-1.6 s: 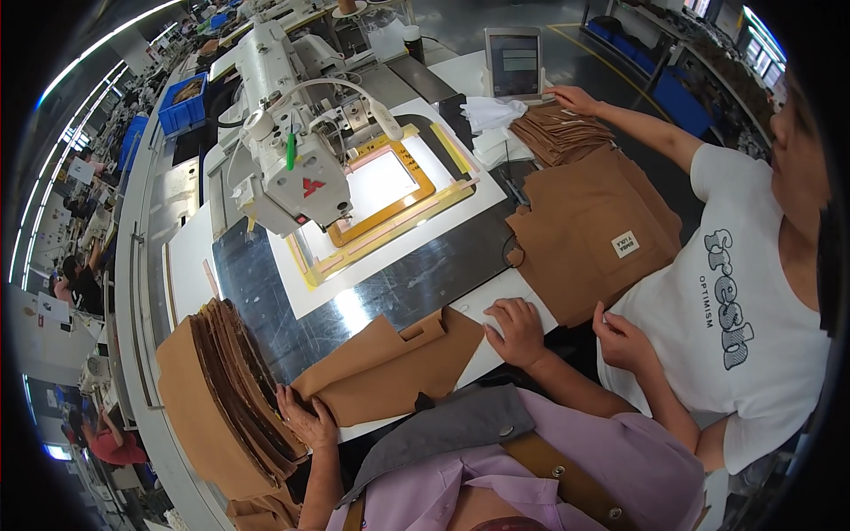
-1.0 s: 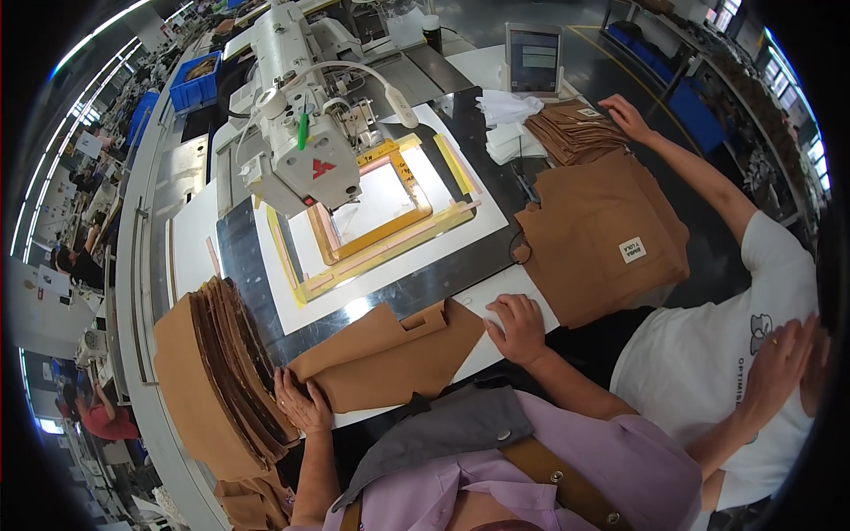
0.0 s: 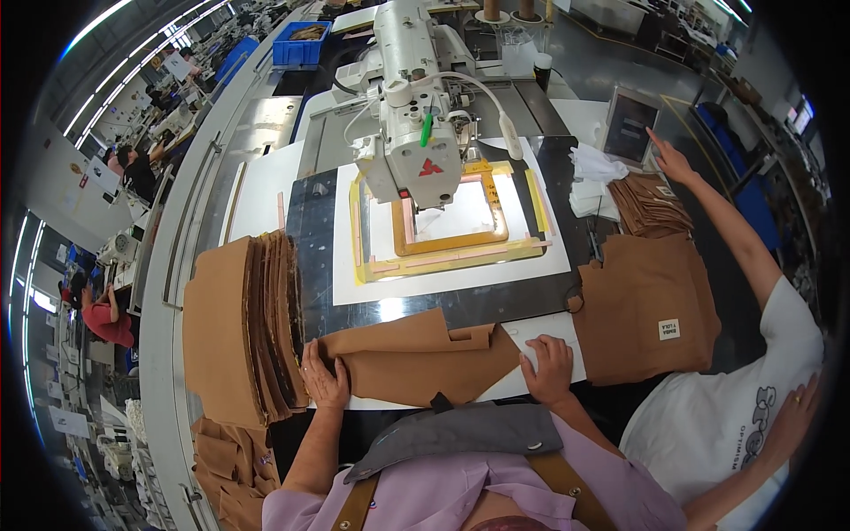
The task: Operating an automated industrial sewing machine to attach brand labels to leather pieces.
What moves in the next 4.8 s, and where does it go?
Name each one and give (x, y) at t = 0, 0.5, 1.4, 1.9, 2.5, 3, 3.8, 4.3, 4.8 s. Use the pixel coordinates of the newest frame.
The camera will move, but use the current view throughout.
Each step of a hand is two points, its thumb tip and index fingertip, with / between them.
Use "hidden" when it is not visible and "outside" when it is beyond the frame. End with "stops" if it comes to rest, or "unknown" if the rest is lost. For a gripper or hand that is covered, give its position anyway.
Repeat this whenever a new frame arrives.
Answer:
right hand: (523, 358)/(530, 344) (523, 360)/(530, 346) (522, 360)/(527, 347) (521, 359)/(527, 347) (523, 359)/(530, 345) (525, 362)/(530, 349) (525, 362)/(529, 348) (523, 362)/(528, 348) (438, 344)/(442, 294)

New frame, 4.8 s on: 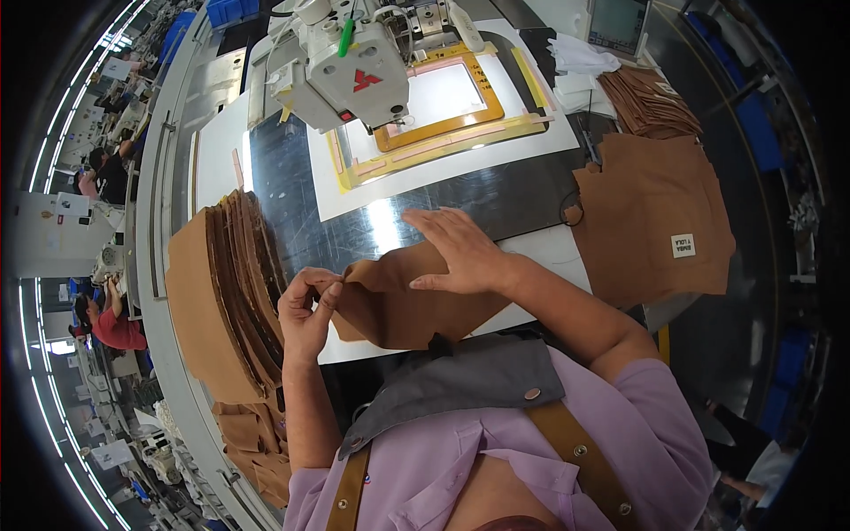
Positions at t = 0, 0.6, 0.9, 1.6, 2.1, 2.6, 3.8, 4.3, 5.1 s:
large plain brown leather panel: (412, 303) (422, 277) (444, 293) (468, 236) (466, 223) (454, 197) (460, 117) stops
left hand: (332, 283)/(327, 281) (298, 276)/(284, 275) (269, 307)/(251, 303) (371, 179)/(366, 183) (363, 166)/(360, 168) (346, 151)/(339, 148) (386, 193)/(356, 162) (392, 191)/(364, 160) (386, 203)/(360, 171)
right hand: (415, 278)/(410, 220) (539, 257)/(546, 240) (608, 240)/(616, 220) (506, 142)/(512, 142) (505, 122)/(510, 121) (491, 83)/(498, 85) (529, 142)/(529, 105) unknown

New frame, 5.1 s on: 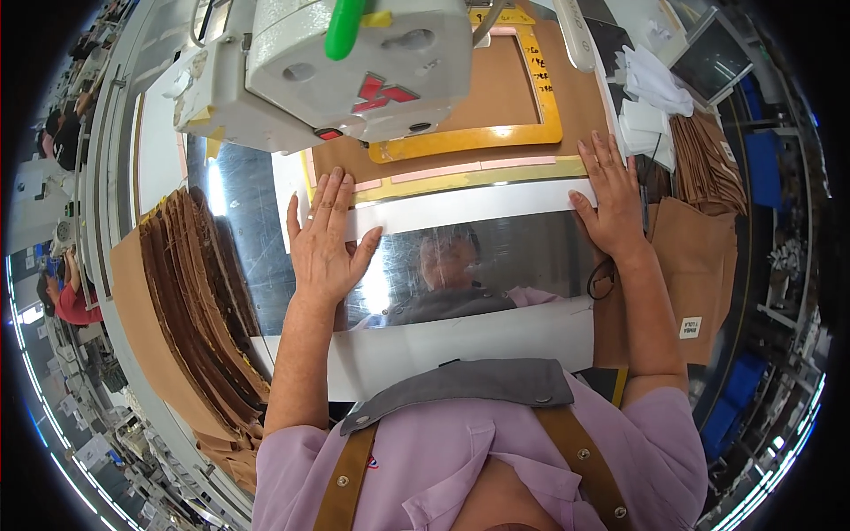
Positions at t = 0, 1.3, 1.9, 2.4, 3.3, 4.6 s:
large plain brown leather panel: (485, 104) (466, 102) (457, 98) stops
small brown pocket piece with brand label: (712, 153) (712, 153) (712, 153) (726, 154) (488, 214) (484, 137)
left hand: (379, 227)/(346, 176) (364, 223)/(337, 178) (332, 227)/(317, 202) (368, 229)/(360, 205) (417, 187)/(410, 172) (393, 90)/(395, 83)

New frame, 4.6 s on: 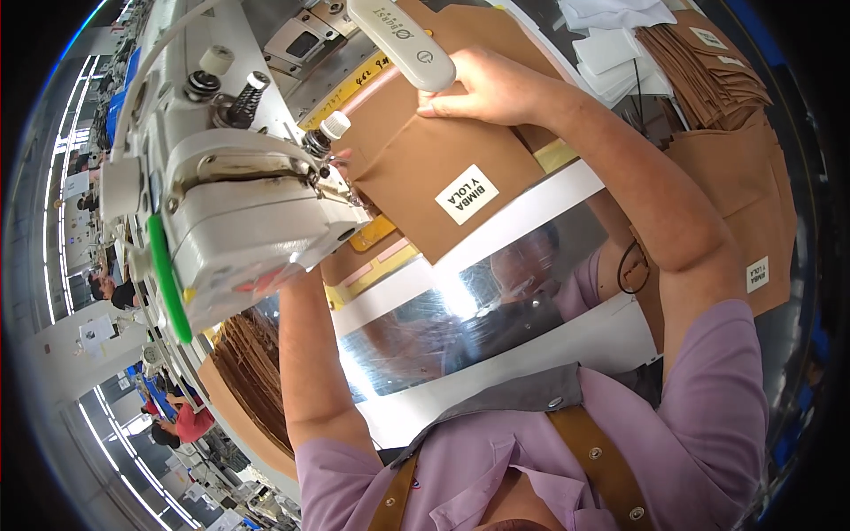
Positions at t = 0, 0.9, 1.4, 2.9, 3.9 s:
small brown pocket piece with brand label: (445, 173) (401, 150) (398, 147) (422, 79) (425, 89)
left hand: (338, 178)/(340, 165) (314, 155)/(308, 156) (320, 148)/(310, 144) (394, 244)/(378, 216) (412, 245)/(382, 214)
right hand: (423, 115)/(436, 107) (419, 66)/(427, 62) (411, 64)/(419, 57) (386, 181)/(362, 139) (398, 193)/(378, 144)

